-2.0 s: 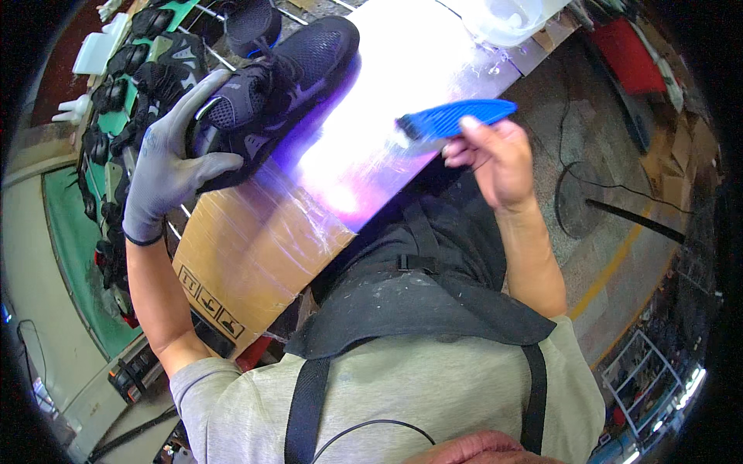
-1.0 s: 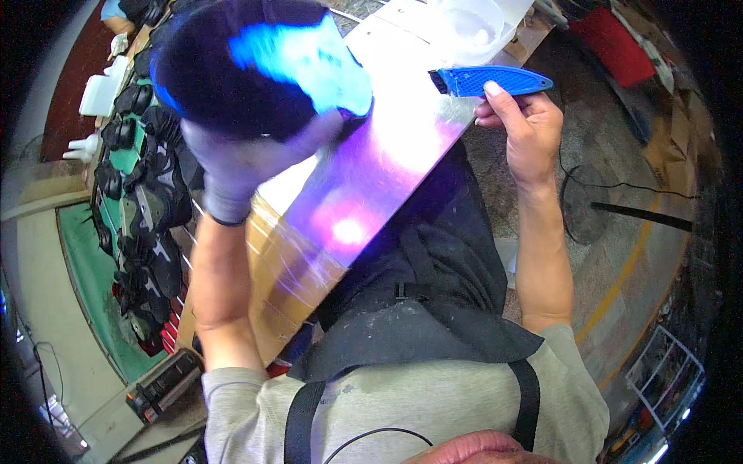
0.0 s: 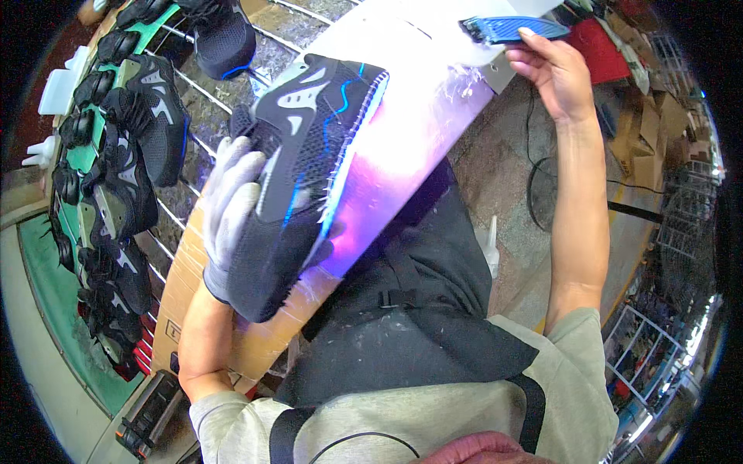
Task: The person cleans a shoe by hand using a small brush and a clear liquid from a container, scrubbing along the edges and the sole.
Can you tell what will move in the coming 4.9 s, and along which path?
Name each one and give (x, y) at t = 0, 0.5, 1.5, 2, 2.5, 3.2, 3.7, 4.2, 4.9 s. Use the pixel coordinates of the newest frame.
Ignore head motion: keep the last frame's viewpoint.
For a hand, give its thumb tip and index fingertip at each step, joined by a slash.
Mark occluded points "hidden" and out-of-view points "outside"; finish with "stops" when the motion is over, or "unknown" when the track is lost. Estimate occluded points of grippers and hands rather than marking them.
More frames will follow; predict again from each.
blue hand brush: (513, 30) (471, 122) (436, 126) (424, 153) (425, 184) (405, 207) (415, 218) (411, 248) (421, 242)
black and grey mesh shoe: (302, 180) (297, 172) (302, 178) (303, 181) (298, 188) (295, 184) (297, 194) (295, 203) (290, 205)
left hand: (307, 216)/(267, 174) (260, 212)/(256, 200) unknown
right hand: (541, 36)/(526, 31) (479, 130)/(467, 120) (448, 139)/(452, 115) (431, 169)/(439, 145) (437, 184)/(428, 165) (403, 225)/(404, 207) (407, 229)/(413, 209) (409, 251)/(405, 228) (408, 265)/(408, 244)

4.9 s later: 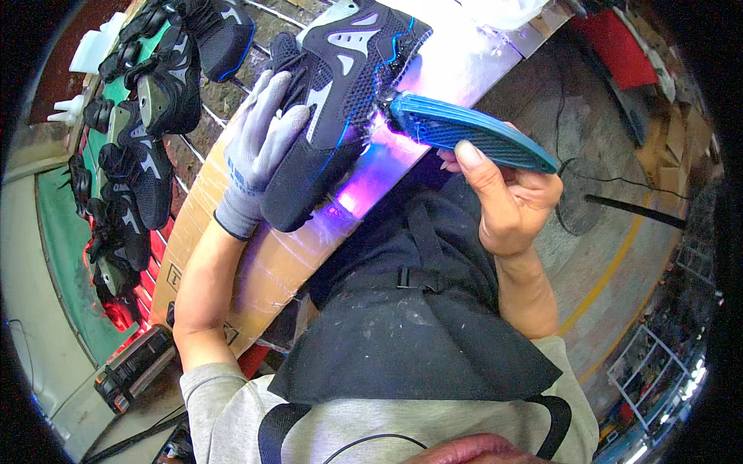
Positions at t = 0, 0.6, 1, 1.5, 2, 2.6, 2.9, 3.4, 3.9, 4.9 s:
blue hand brush: (470, 132) (449, 156) (433, 208) outside (550, 16) (519, 110) (515, 71) (539, 169) (577, 245) (556, 9)
black and grey mesh shoe: (339, 107) (339, 116) (333, 116) (322, 109) (321, 105) (337, 97) (334, 102) (333, 95) (383, 59) outside
left hand: (305, 132)/(306, 106) (300, 142)/(312, 116) (300, 142)/(301, 116) (308, 136)/(309, 86) (324, 139)/(299, 51) (343, 156)/(342, 38) (337, 156)/(343, 35) (347, 139)/(348, 7) (375, 128)/outside (273, 41)/outside
right hand: (458, 156)/(457, 136) (438, 176)/(438, 144) (441, 197)/(434, 174) outside (554, 24)/(541, 21) (531, 112)/(522, 87) (531, 82)/(514, 63) (527, 204)/(564, 146) (568, 277)/(615, 214) (556, 13)/(553, 17)

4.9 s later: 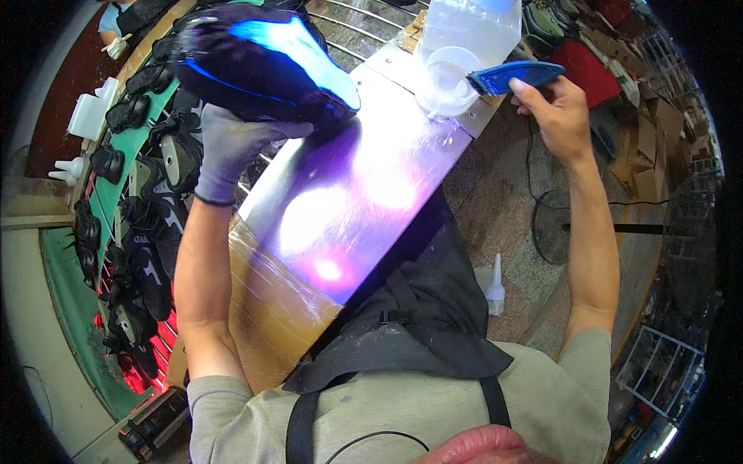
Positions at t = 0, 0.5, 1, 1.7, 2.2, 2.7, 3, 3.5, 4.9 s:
blue hand brush: (515, 77) (473, 71) (496, 88) (466, 102) (459, 161) (429, 208) (434, 184) (434, 188) (400, 203)
black and grey mesh shoe: (265, 67) (284, 140) (323, 189) (330, 208) (322, 216) (318, 213) (321, 215) (318, 220) (291, 221)
left hand: (297, 127)/(287, 83) (213, 158)/(229, 127) (259, 215)/(293, 166) (258, 240)/(296, 173) (253, 243)/(287, 179) (243, 226)/(274, 182) (249, 225)/(271, 181) (247, 229)/(272, 183) (241, 214)/(280, 177)
right hand: (516, 82)/(514, 83) (470, 77)/(476, 79) (505, 94)/(492, 95) (478, 110)/(465, 106) (456, 182)/(460, 156) (425, 220)/(432, 196) (429, 201)/(434, 177) (430, 205)/(432, 179) (395, 245)/(394, 226)

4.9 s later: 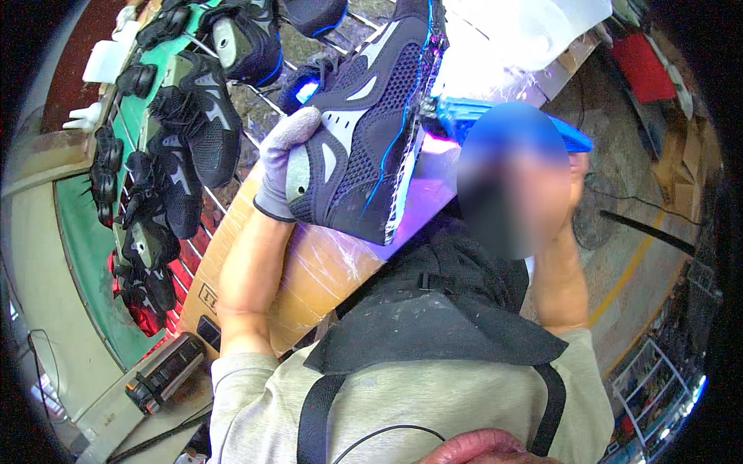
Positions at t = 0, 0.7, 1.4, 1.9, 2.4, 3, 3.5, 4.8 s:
blue hand brush: (502, 123) (521, 142) (522, 160) (542, 187) (584, 217) (575, 204) (555, 178) (468, 208)
black and grey mesh shoe: (366, 125) (381, 143) (357, 152) (368, 172) (396, 152) (396, 75) (352, 60) (356, 172)
left hand: (304, 110)/(354, 76) (280, 111)/(341, 70) (306, 88)/(350, 65) (296, 78)/(341, 49) (323, 0)/(396, 1) outside outside (249, 156)/(319, 119)
right hand: (489, 169)/(492, 148) (514, 174)/(518, 169) (518, 191)/(522, 163) (531, 213)/(537, 185) (583, 227)/(586, 181) (589, 197)/(600, 166) (575, 174)/(575, 158) (472, 209)/(482, 188)

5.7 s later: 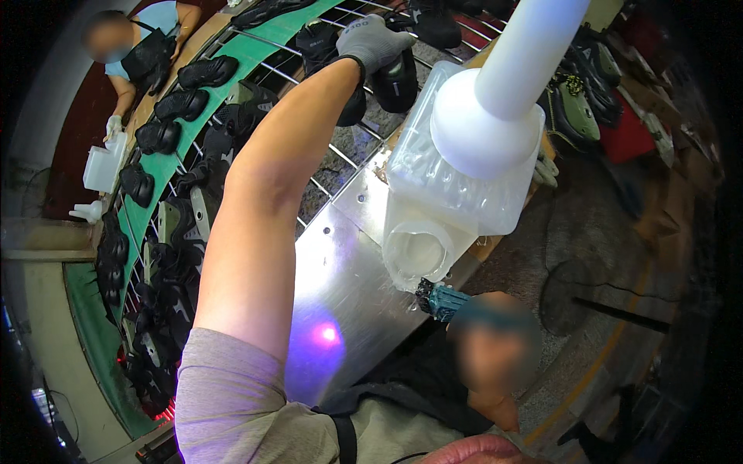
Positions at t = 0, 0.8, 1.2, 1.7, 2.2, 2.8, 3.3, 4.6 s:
blue hand brush: (462, 306) (422, 319) (409, 363) (423, 319) (350, 262) (426, 289) (428, 255) (321, 416)
black and grey mesh shoe: (392, 72) (376, 96) (376, 96) hidden hidden hidden hidden hidden
black and grey mesh shoe: (238, 116) (238, 116) (222, 189) (204, 288) (191, 300) (247, 384) (274, 374) (282, 352)
left hand: (408, 40)/(383, 36) (217, 156)/(205, 151) (188, 193)/(185, 192) (123, 321)/(131, 271) (218, 349)/(176, 307) (273, 437)/(231, 373) (291, 411)/(249, 389) (247, 380)/(234, 351)
right hand: (467, 325)/(467, 309) (448, 344)/(443, 328) (423, 379)/(417, 366) (417, 329)/(417, 317) (348, 272)/(352, 266) (431, 302)/(421, 287) (424, 266)/(437, 249) (321, 420)/(320, 415)

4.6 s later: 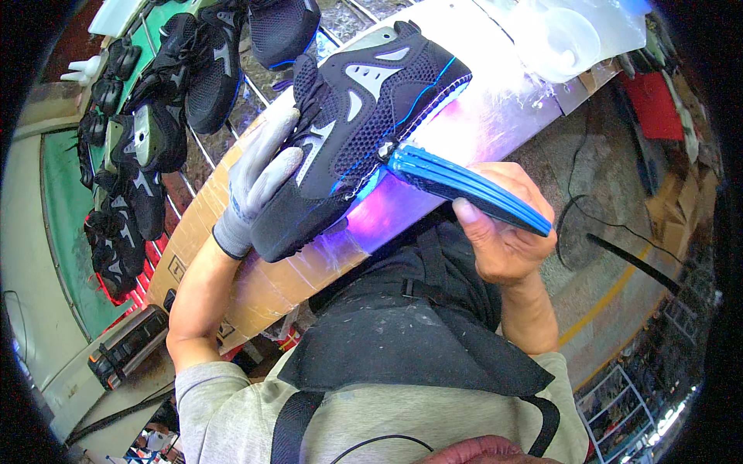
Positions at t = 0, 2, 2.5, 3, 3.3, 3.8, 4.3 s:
blue hand brush: (467, 186) (508, 98) (489, 152) (442, 179) (472, 154) (466, 179) (452, 219)
black and grey mesh shoe: (354, 137) (338, 166) (336, 168) (333, 162) (359, 130) (362, 135) (359, 140)
left hand: (297, 164)/(291, 112) (269, 216)/(263, 164) (264, 211)/(257, 161) (275, 188)/(262, 141) (322, 162)/(309, 114) (311, 157)/(305, 111) (310, 159)/(315, 124)
right hand: (459, 199)/(472, 179) (520, 106)/(510, 107) (479, 168)/(491, 147) (457, 185)/(454, 169) (476, 170)/(476, 154) (457, 207)/(467, 186) (445, 239)/(457, 216)

